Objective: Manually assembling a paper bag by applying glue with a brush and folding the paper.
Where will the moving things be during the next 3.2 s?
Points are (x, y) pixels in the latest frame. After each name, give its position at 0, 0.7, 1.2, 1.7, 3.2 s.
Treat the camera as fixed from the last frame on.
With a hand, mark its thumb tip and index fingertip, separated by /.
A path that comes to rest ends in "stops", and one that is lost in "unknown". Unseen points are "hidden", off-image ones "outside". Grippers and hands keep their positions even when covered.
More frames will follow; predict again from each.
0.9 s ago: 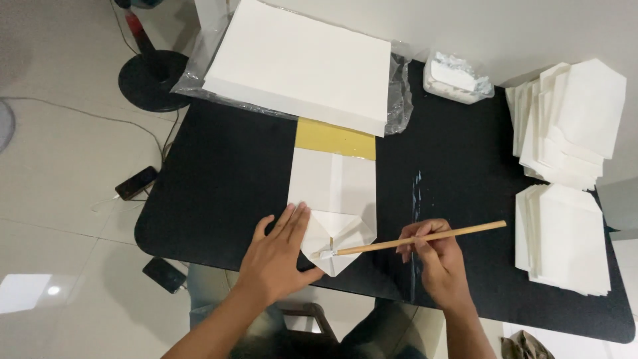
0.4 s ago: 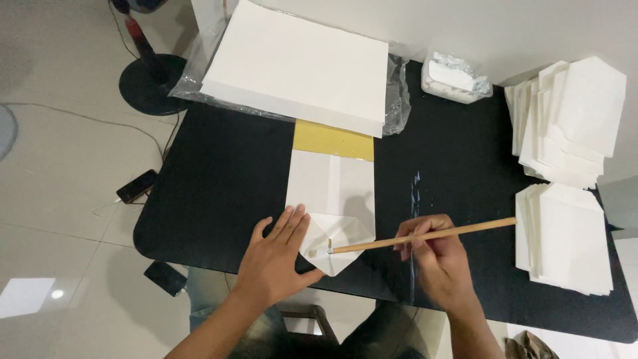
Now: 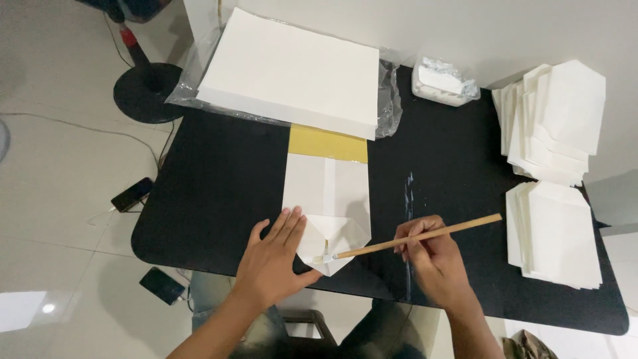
long wooden glue brush: (416, 237) (421, 237) (432, 237) (443, 244) (432, 249)
right hand: (410, 236)/(405, 241) (415, 236)/(410, 245) (425, 237)/(420, 246) (434, 243)/(429, 248) (422, 242)/(419, 244)

